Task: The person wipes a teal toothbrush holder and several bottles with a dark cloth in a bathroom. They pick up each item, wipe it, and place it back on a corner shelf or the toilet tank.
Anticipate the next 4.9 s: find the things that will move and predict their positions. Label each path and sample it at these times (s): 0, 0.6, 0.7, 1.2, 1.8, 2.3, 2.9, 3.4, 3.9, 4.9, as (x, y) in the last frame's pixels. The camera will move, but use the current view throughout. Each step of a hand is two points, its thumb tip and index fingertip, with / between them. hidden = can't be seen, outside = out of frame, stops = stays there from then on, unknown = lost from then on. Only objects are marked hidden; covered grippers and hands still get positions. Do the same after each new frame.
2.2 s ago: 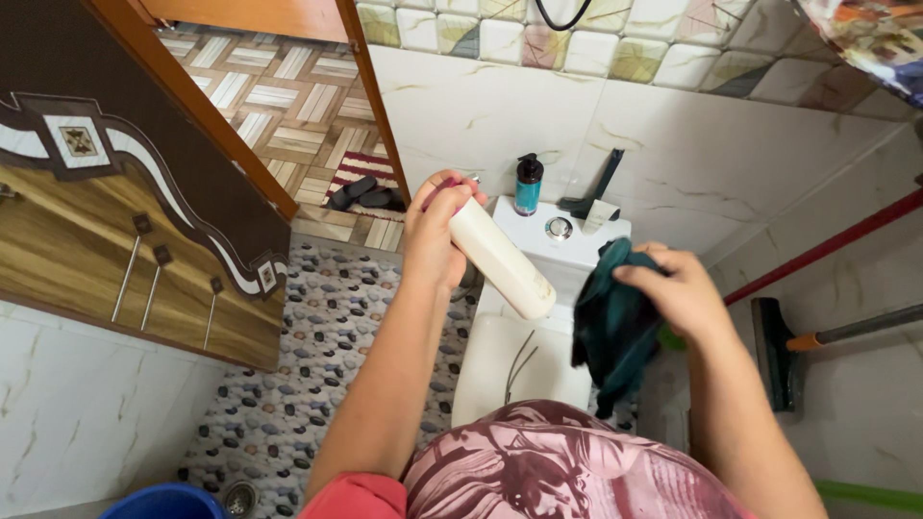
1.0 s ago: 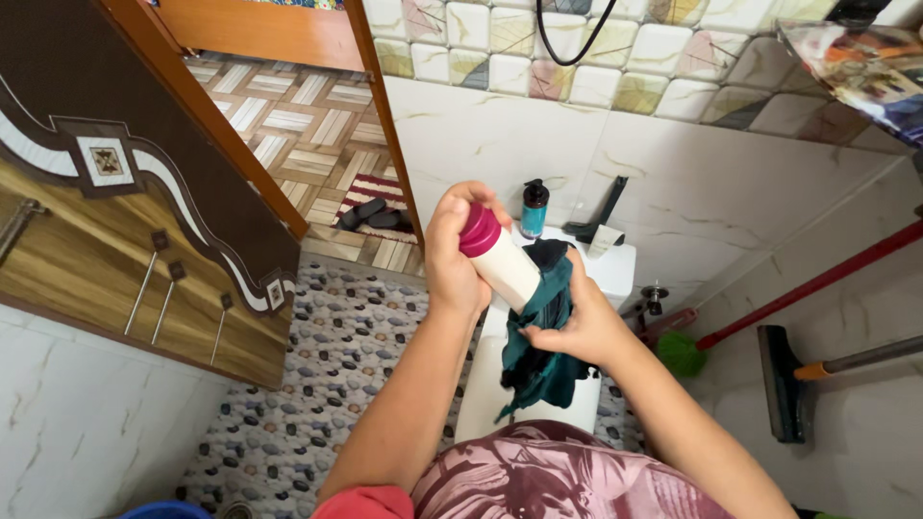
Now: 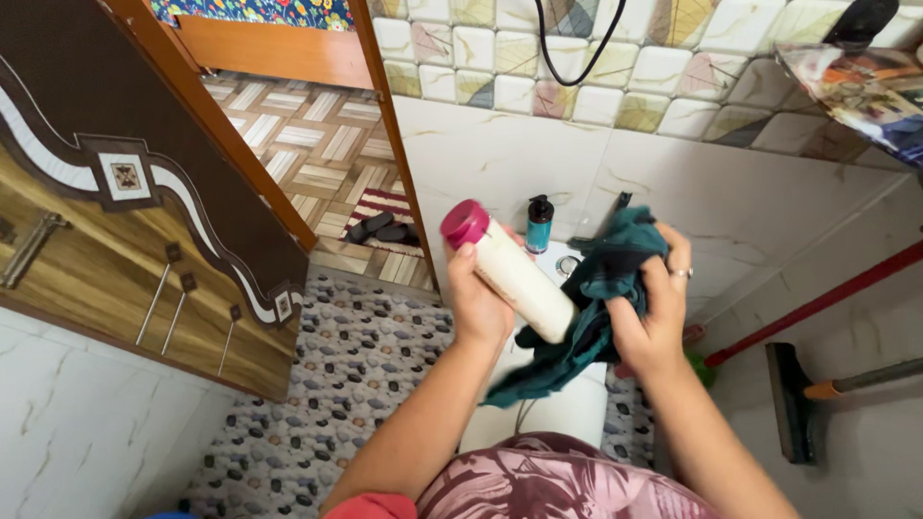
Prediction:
cream bottle with pink cap: (513, 275) (501, 278) (510, 279) (498, 276) (478, 270) (499, 267) (528, 284) (522, 284) (483, 262) (495, 254)
dark teal cloth: (594, 303) (543, 336) (544, 323) (545, 347) (542, 366) (562, 320) (556, 313) (552, 323) (549, 348) (562, 321)
left hand: (471, 244)/(487, 219) (471, 229)/(488, 217) (483, 234)/(501, 220) (467, 235)/(484, 221) (419, 223)/(457, 215) (462, 230)/(495, 226) (500, 263)/(535, 251) (482, 259)/(518, 243) (426, 233)/(465, 217) (459, 234)/(479, 225)
right hand: (607, 286)/(614, 248) (535, 326)/(544, 301) (537, 297)/(546, 272) (534, 317)/(542, 291) (534, 349)/(546, 322) (564, 350)/(574, 308) (545, 269)/(564, 242) (534, 290)/(553, 263) (532, 344)/(553, 312) (535, 327)/(577, 268)

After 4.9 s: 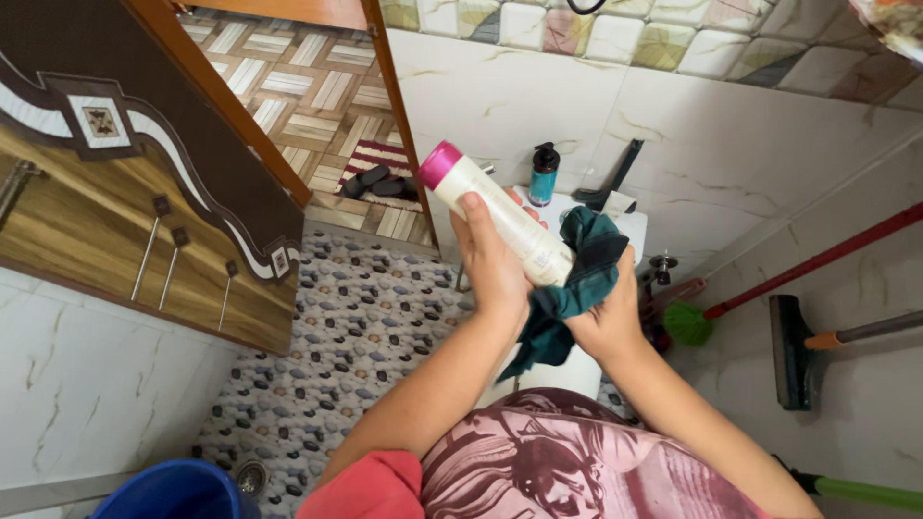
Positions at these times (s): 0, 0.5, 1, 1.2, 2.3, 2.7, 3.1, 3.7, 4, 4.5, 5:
cream bottle with pink cap: (502, 219) (506, 234) (517, 234) (519, 234) (554, 227) (538, 222) (519, 226) (504, 227) (521, 242) (559, 283) (574, 232)
dark teal cloth: (573, 288) (568, 300) (580, 299) (576, 314) (623, 248) (568, 272) (603, 310) (569, 321) (564, 333) (549, 341) (549, 341)
left hand: (464, 199)/(484, 189) (461, 215)/(496, 202) (478, 221)/(507, 206) (482, 222)/(514, 211) (522, 213)/(550, 199) (546, 227)/(530, 201) (492, 206)/(499, 182) (482, 214)/(487, 195) (502, 230)/(511, 216) (557, 273)/(547, 251) (509, 306)/(497, 283)
right hand: (545, 295)/(589, 232) (560, 290)/(586, 252) (593, 272)/(597, 259) (600, 261)/(597, 245) (646, 215)/(656, 168) (550, 257)/(574, 235) (589, 272)/(602, 254) (548, 311)/(563, 283) (558, 341)/(561, 316) (581, 280)/(580, 238) (573, 226)/(588, 200)

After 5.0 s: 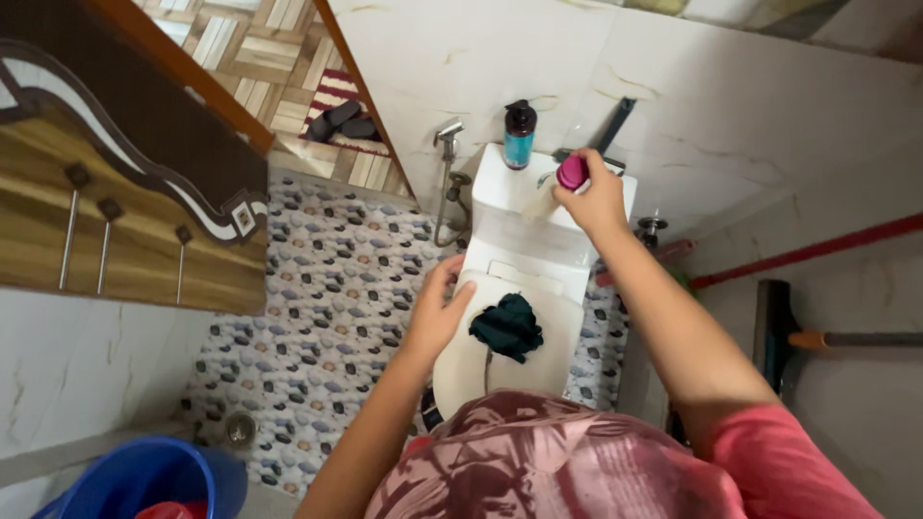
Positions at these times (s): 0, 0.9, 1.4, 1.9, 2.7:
cream bottle with pink cap: (554, 193) (527, 170) (527, 170) (527, 170) hidden
left hand: (471, 285)/(459, 257) (411, 316)/(405, 294) (490, 286)/(491, 261) (804, 303)/(864, 212) unknown
right hand: (552, 188)/(572, 155) (531, 172)/(554, 132) (563, 242)/(568, 213) outside unknown

